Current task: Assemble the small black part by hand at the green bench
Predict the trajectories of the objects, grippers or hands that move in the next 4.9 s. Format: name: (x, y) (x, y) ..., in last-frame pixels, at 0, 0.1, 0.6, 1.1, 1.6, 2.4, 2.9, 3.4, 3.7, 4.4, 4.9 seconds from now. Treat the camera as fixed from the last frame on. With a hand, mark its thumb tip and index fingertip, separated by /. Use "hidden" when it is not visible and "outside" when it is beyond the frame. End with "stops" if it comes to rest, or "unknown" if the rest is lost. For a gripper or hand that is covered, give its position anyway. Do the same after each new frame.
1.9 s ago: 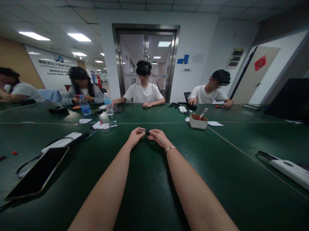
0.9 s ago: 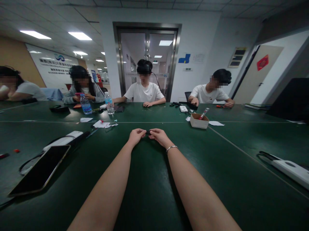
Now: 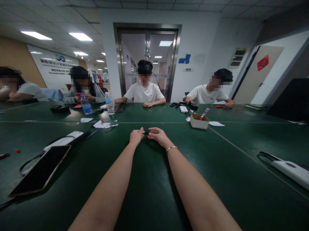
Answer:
left hand: (148, 129)/(148, 137) (149, 129)/(148, 137) (151, 131)/(150, 131) stops

